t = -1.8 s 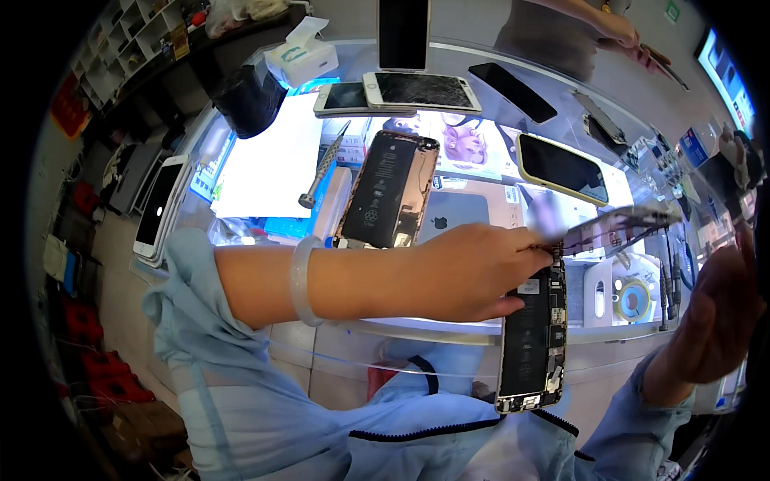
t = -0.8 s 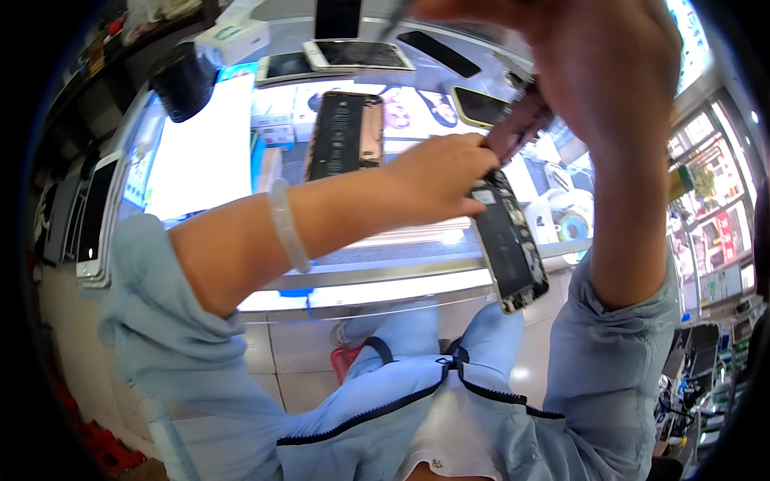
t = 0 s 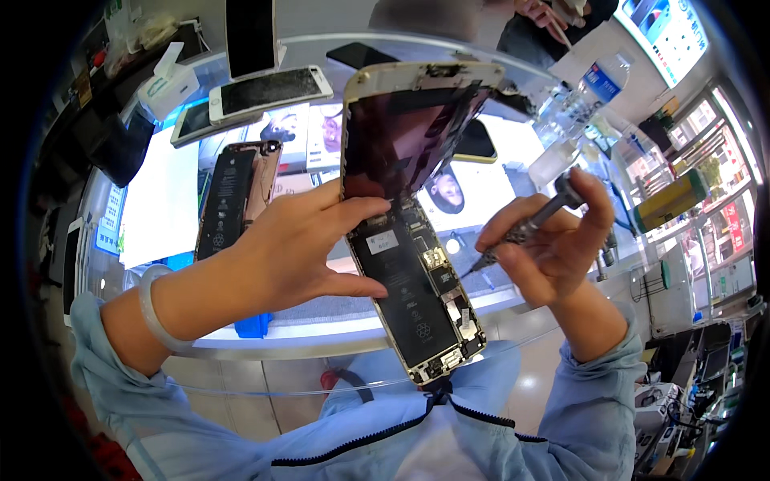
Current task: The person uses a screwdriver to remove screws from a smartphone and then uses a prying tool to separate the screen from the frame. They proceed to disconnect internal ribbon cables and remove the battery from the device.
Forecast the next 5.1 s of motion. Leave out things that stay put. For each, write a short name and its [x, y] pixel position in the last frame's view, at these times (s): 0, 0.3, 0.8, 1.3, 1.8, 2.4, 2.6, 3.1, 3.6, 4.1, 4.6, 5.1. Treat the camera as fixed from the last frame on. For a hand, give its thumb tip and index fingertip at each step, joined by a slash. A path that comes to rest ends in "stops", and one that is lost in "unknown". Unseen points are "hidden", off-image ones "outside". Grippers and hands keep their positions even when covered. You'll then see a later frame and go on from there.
white phone screen assembly: [407, 132] [401, 139] [400, 138] [395, 122] [398, 122] [435, 121] [455, 135] [442, 124] [420, 113] [412, 127] [408, 128] [397, 125]
silver precision screwdriver: [525, 228] [521, 255] [515, 253] [518, 249] [516, 269] [513, 268] [531, 267] [531, 262] [518, 257] [513, 243] [512, 244] [549, 239]
left hand: [372, 293]/[381, 207] [370, 291]/[386, 208] [366, 290]/[387, 207] [364, 289]/[383, 204] [364, 288]/[385, 204] [376, 287]/[388, 200] [390, 284]/[401, 204] [388, 276]/[396, 198] [363, 278]/[383, 198] [363, 281]/[391, 199] [358, 295]/[386, 200] [357, 295]/[384, 198]
right hand: [493, 255]/[567, 159] [489, 285]/[568, 180] [480, 288]/[569, 183] [473, 292]/[568, 189] [464, 303]/[568, 221] [485, 301]/[573, 221] [499, 308]/[601, 224] [506, 290]/[592, 223] [486, 292]/[571, 204] [486, 296]/[563, 157] [481, 282]/[572, 147] [500, 270]/[536, 174]

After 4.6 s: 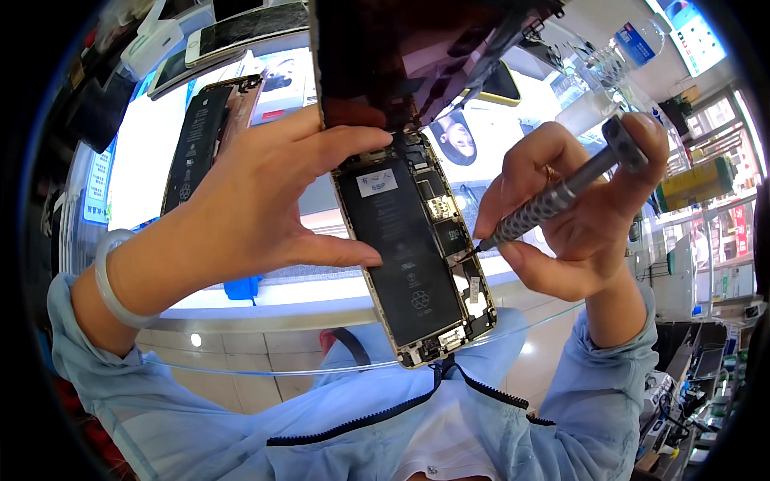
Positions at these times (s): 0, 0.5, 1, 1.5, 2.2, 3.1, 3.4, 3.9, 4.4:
white phone screen assembly: [415, 51] [401, 47] [435, 48] [451, 44] [418, 41] [435, 40] [438, 41] [444, 43] [446, 46]
silver precision screwdriver: [547, 202] [598, 202] [484, 270] [474, 277] [577, 106] [566, 221] [517, 277] [552, 270] [500, 282]
left hand: [348, 255]/[385, 136] [347, 256]/[382, 134] [355, 249]/[388, 136] [367, 248]/[385, 136] [359, 248]/[382, 137] [365, 244]/[384, 132] [363, 245]/[382, 133] [368, 242]/[386, 132] [368, 240]/[386, 130]
right hand: [503, 247]/[641, 82] [532, 235]/[592, 109] [484, 269]/[473, 255] [492, 259]/[477, 251] [554, 114]/[562, 108] [511, 201]/[511, 187] [489, 270]/[478, 253] [523, 261]/[506, 242] [501, 255]/[486, 240]

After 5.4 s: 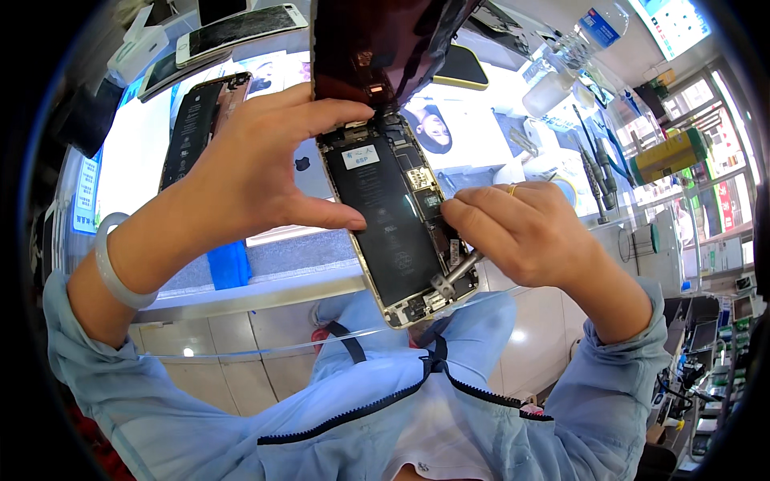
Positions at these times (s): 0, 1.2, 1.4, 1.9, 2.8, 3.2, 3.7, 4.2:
white phone screen assembly: [385, 42] [401, 40] [407, 40] [426, 44] [415, 44] [423, 46] [403, 45] [411, 38]
silver precision screwdriver: [464, 266] [546, 197] [545, 198] [524, 205] [528, 202] [527, 178] [532, 190] [453, 163]
right hand: [475, 233]/[457, 209] [528, 136]/[516, 163] [527, 133]/[505, 156] [521, 135]/[505, 158] [464, 197]/[475, 232] [496, 127]/[498, 161] [513, 142]/[505, 179] [451, 152]/[432, 139]

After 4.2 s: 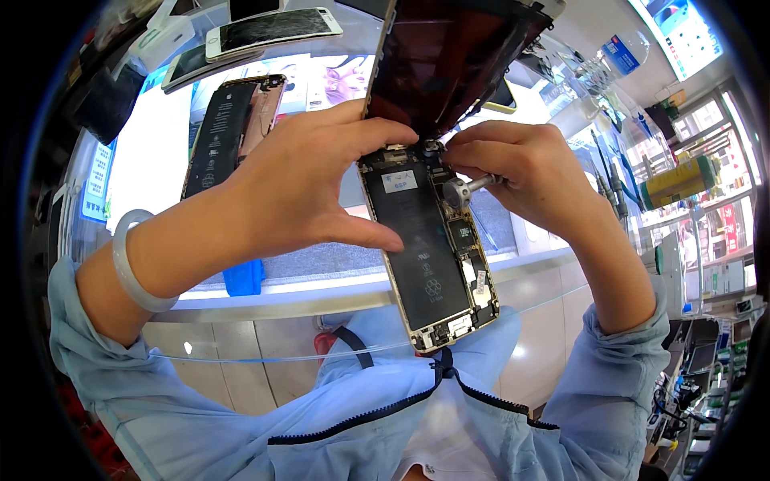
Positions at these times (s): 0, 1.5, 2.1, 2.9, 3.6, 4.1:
white phone screen assembly: [451, 60] [463, 60] [449, 54] [444, 50] [429, 48] [428, 45]
silver precision screwdriver: [479, 184] [458, 204] [493, 233] [448, 203] [437, 187] [452, 184]
left hand: [386, 240]/[407, 137] [383, 240]/[406, 139] [381, 244]/[405, 139] [375, 240]/[412, 137] stops
right hand: [477, 173]/[461, 159] [467, 176]/[458, 166] [477, 188]/[467, 170] [456, 174]/[444, 161] [455, 164]/[449, 160] [456, 166]/[453, 160]

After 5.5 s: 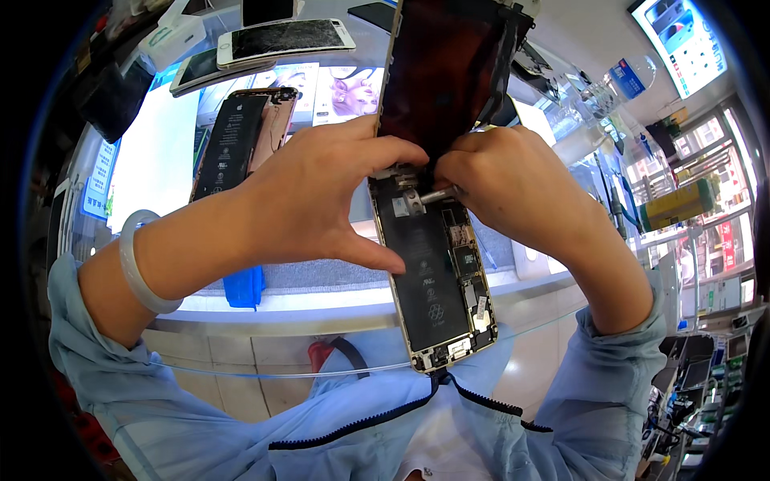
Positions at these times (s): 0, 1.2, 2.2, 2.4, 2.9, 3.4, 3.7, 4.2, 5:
white phone screen assembly: [448, 70] [401, 61] [446, 59] [366, 89] [365, 115] stops
gold phone body with white-stickered battery: [433, 268] [433, 265] [435, 256] [419, 260] [398, 280] [398, 280] [398, 280] [386, 277] [402, 289]
silver precision screwdriver: [438, 195] [504, 190] [547, 98] [457, 113] [449, 130] [515, 227] [522, 212] [542, 232] [542, 232]
rose-gold phone body with exposed battery: [243, 141] [243, 141] [243, 141] [243, 141] [243, 141] [248, 162] [241, 161] [223, 167] [223, 167]
left hand: [385, 261]/[421, 161] [389, 236]/[410, 136] [396, 372]/[439, 283] [396, 349]/[423, 288] [327, 300]/[321, 192] [274, 171]/[264, 102] [254, 166]/[257, 101] [266, 206]/[284, 127] [310, 256]/[360, 225]
right hand: [464, 185]/[464, 182] [489, 179]/[486, 161] [505, 89]/[484, 69] [407, 99]/[399, 83] [428, 140]/[435, 114] [515, 234]/[505, 215] [522, 224]/[517, 206] [432, 358]/[425, 331] [512, 358]/[540, 345]

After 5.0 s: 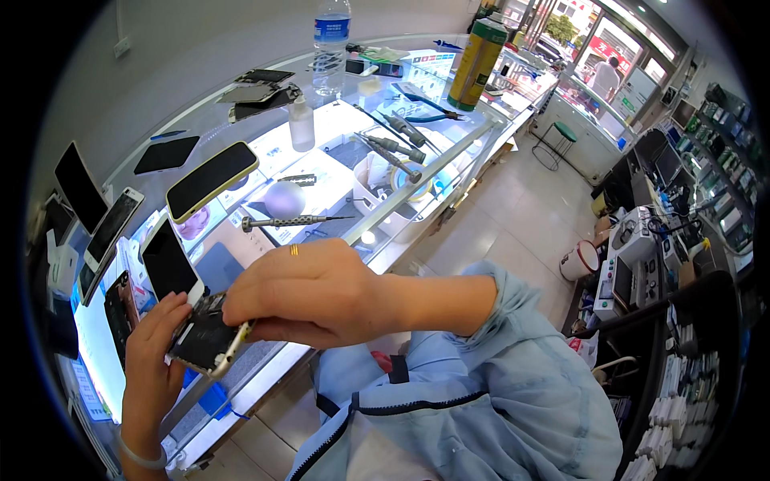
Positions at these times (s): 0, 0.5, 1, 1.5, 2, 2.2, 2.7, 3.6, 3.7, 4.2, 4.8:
white phone screen assembly: [170, 261] [170, 261] [170, 261] [170, 261] [170, 261] [170, 261] [172, 266] [161, 266] [161, 263] [141, 278] [141, 278]
gold phone body with white-stickered battery: [212, 333] [206, 292] [180, 308] [180, 301] [178, 289] [183, 292] [178, 157] [156, 166] stops
smartphone in yellow case: [212, 180] [212, 180] [212, 180] [212, 180] [212, 180] [212, 180] [212, 180] [209, 181] [214, 179] [166, 239] [156, 245]
left hand: [181, 348]/[185, 314] [186, 352]/[179, 315] [133, 318]/[146, 284] [144, 309]/[139, 272] [198, 332]/[201, 308] [208, 341]/[211, 314] [205, 323]/[188, 288] [194, 312]/[183, 283] [194, 311]/[183, 282] [203, 314]/[185, 247] [209, 318]/[171, 244]
right hand: [255, 335]/[239, 317] [255, 306]/[245, 282] [250, 355]/[235, 345] [236, 339]/[206, 272] [250, 318]/[223, 266] [255, 287]/[230, 256] [206, 141]/[211, 141] [233, 201]/[210, 160] [238, 198]/[213, 156] [196, 279]/[177, 194] [222, 309]/[176, 192]

